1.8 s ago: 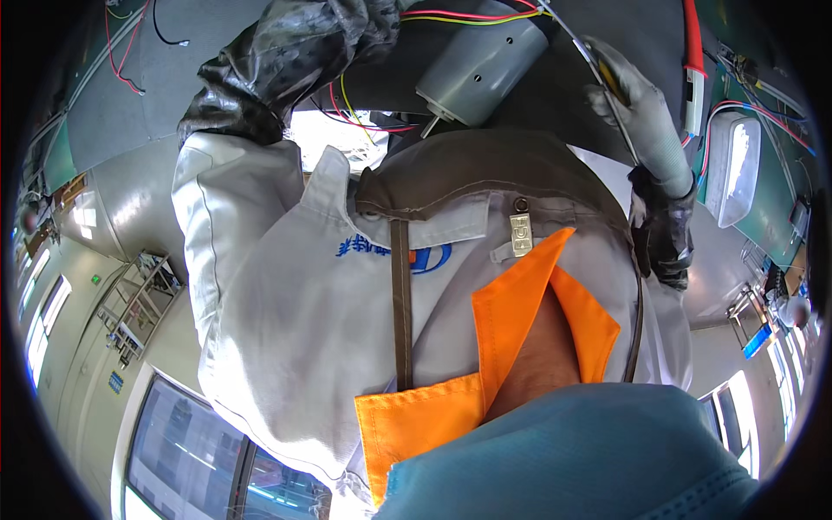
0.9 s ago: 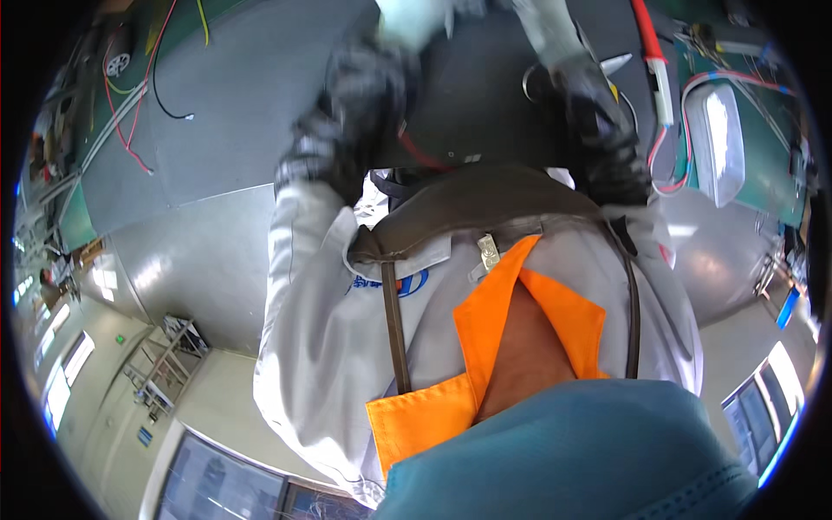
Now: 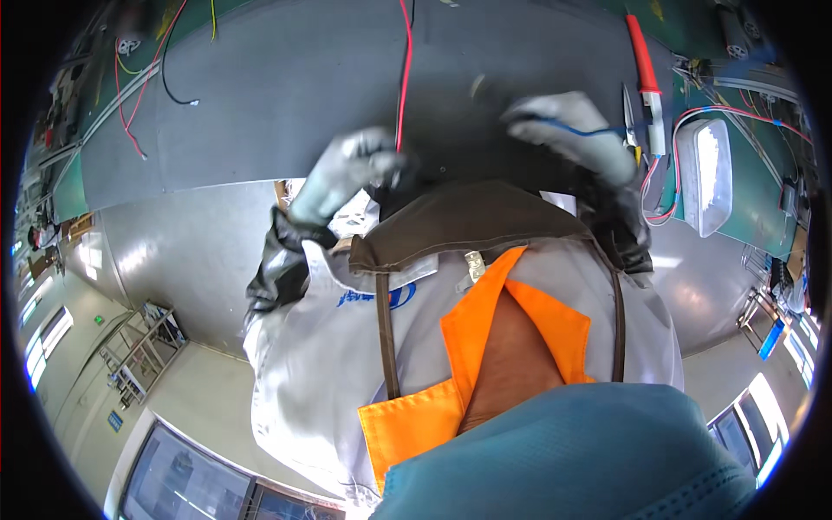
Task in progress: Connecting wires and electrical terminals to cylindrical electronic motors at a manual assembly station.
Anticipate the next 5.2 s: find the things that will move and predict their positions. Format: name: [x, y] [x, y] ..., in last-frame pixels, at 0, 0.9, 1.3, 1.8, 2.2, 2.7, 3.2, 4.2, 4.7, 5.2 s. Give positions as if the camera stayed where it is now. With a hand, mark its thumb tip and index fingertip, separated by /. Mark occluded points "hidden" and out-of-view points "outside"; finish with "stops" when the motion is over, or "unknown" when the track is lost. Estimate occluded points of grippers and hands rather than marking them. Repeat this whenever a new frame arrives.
gray cylindrical motor with wires: hidden hidden hidden hidden [728, 20] [728, 20] [728, 20] [591, 22] [469, 61] [458, 103]
red and white test probe: [647, 84] [647, 84] [649, 88] outside outside [666, 84] stops
blue test cable with clip: [578, 130] [608, 202] [620, 107] [623, 151] [628, 160] [622, 161] [745, 80] hidden hidden hidden
left hand: [397, 159]/[402, 155] [527, 28]/[530, 43] [469, 39]/[495, 35] [491, 60]/[511, 53] [491, 56]/[517, 57] [508, 57]/[506, 69] [425, 17]/outside [565, 37]/[569, 18] [420, 33]/[429, 48] [414, 43]/[411, 86]
right hand: [519, 133]/[517, 123] [551, 89]/[566, 54] [636, 106]/[657, 84] [551, 8]/outside [590, 30]/[591, 6] [572, 161]/[561, 123] outside outside [503, 119]/[501, 54] [488, 69]/[491, 17]

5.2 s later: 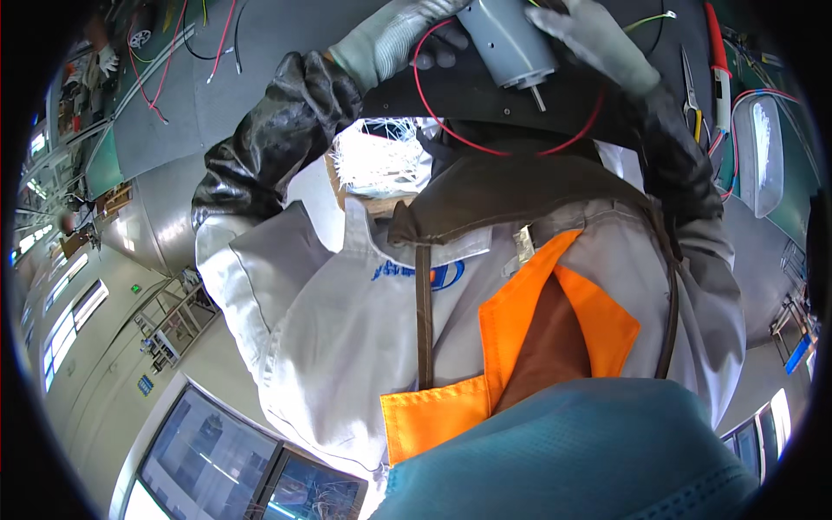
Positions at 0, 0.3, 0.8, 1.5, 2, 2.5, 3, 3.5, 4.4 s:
gray cylindrical motor with wires: [507, 39] [535, 33] [557, 33] [532, 27] [474, 25] [505, 38] [531, 40] [554, 30] [537, 58]
white zip tie: hidden hidden hidden [779, 111] [529, 15] outside outside outside [593, 26]
left hand: outside/[454, 36] outside outside [483, 8]/[468, 11] outside/[460, 10] outside outside outside [545, 25]/[558, 15]
right hand: [536, 19]/outside [379, 158]/[380, 152] [763, 123]/[760, 117] unknown

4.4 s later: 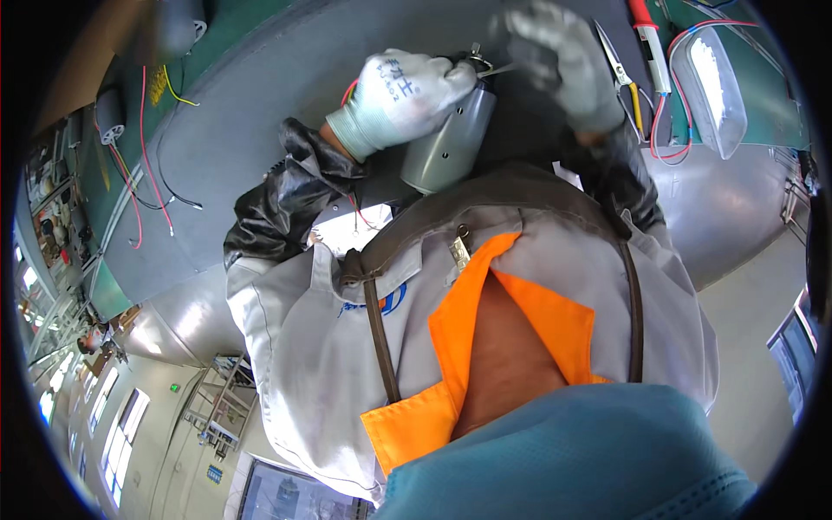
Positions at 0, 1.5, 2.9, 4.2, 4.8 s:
gray cylindrical motor with wires: [451, 136] outside stops
scissors with yellow handle: [623, 81] [606, 67] stops
red and white test probe: [645, 26] [645, 26] [645, 26] [645, 26] outside
blue test cable with clip: hidden hidden [568, 109] [639, 150] [648, 99]
left hand: [450, 90]/[458, 76] [380, 114]/[414, 96] [424, 130]/[437, 124] [502, 22]/[518, 23] [457, 12]/[483, 9]
right hand: [496, 9]/[471, 8] [586, 93]/[602, 56] [501, 110]/[490, 95] [544, 56]/[554, 13] outside

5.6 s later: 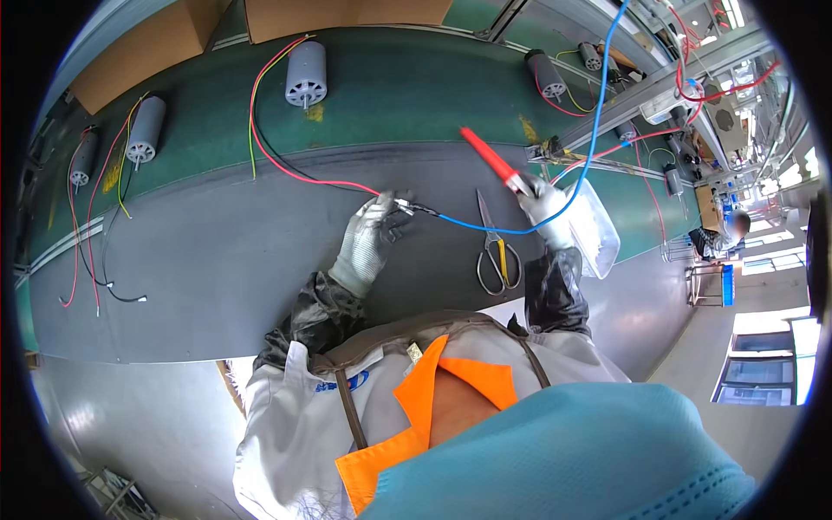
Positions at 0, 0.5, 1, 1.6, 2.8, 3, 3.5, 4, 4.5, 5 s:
gray cylindrical motor with wires: [545, 74] [545, 74] [526, 74] [509, 75] [338, 283] [336, 272] [363, 272] [360, 276] [361, 282] [343, 297]
red and white test probe: [501, 166] [520, 194] stops
blue test cable with clip: [507, 231] [537, 209] hidden hidden [500, 177] stops
white zip tie: hidden hidden hidden hidden hidden hidden hidden hidden [431, 253] [342, 254]
left hand: [382, 191]/[402, 192] [336, 145]/[345, 161] [370, 131]/[368, 125] [369, 119]/[367, 111] [294, 206]/[316, 233] [306, 214]/[287, 242] [345, 223]/[324, 234] [336, 235]/[314, 247] [337, 231]/[330, 246] [326, 237]/[325, 269]
right hand: [520, 194]/[518, 171] [507, 211]/[500, 206] [516, 71]/[522, 60] [509, 85]/[503, 78] [294, 363]/[272, 357] [292, 423]/[277, 416] [588, 205]/[588, 197] [587, 192]/[591, 183] [455, 225]/[439, 207] [365, 268]/[351, 256]

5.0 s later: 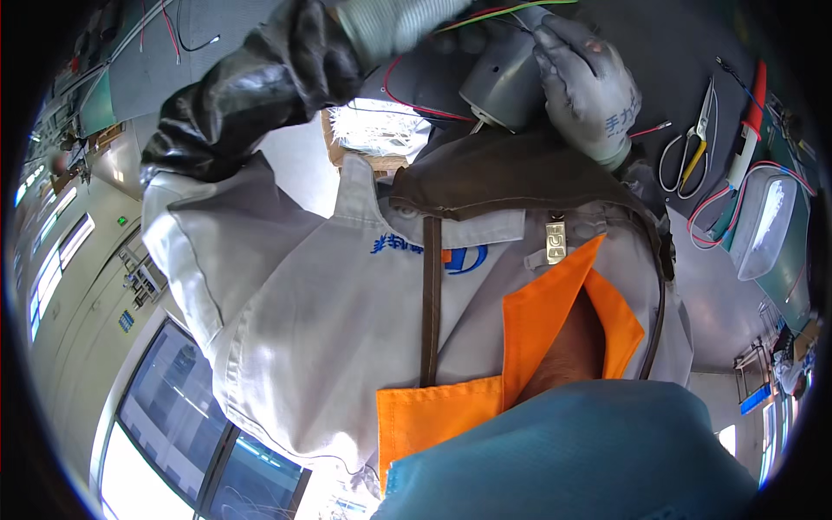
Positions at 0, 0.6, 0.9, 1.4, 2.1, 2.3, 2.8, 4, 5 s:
gray cylindrical motor with wires: [507, 78] [528, 72] [528, 75] [534, 91] [543, 101] [555, 84] [553, 89] stops
scissors with yellow handle: [699, 133] [699, 133] [699, 133] [699, 133] [699, 133] [699, 133] [699, 133] [674, 163] [689, 79]
white zip tie: [525, 23] [577, 19] [582, 26] [607, 43] [609, 39] [609, 37] [606, 26] hidden hidden
left hand: outside/[492, 30] outside/[546, 1] outside/[543, 3] [579, 21]/[583, 8] [579, 24]/[587, 7] [572, 18]/[578, 1] [585, 41]/[580, 24] outside [499, 102]/[502, 7]
right hand: [548, 56]/[537, 32] [606, 5]/outside [609, 7]/outside [622, 16]/[610, 2] [608, 39]/[616, 32] [642, 36]/[639, 36] [673, 8]/outside [662, 200]/[691, 173] [658, 89]/[664, 67]

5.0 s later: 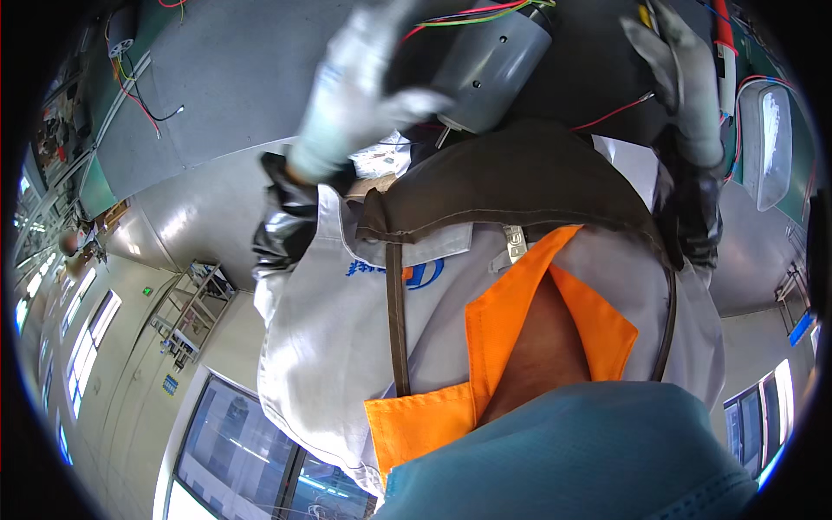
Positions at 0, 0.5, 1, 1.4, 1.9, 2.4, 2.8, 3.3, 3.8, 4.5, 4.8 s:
scissors with yellow handle: [643, 13] [655, 10] [664, 82] [685, 91] stops
red and white test probe: [724, 45] [724, 45] [724, 45] [724, 45] [724, 45] [724, 45] [724, 45] [741, 53] hidden [752, 58] hidden
blue test cable with clip: [710, 9] [710, 9] [719, 26] [726, 41] [710, 175] [724, 138] [713, 135] [723, 97] [735, 139] [733, 119] [789, 211]
left hand: [447, 95]/[418, 3] outside outside [442, 98]/[464, 93] outside outside outside outside outside outside outside
right hand: [611, 31]/[611, 8] [637, 15]/outside [659, 95]/[682, 71] [679, 29]/[669, 19] [620, 86]/[622, 27] [645, 24]/outside [631, 8]/outside [730, 71]/[748, 62] unknown

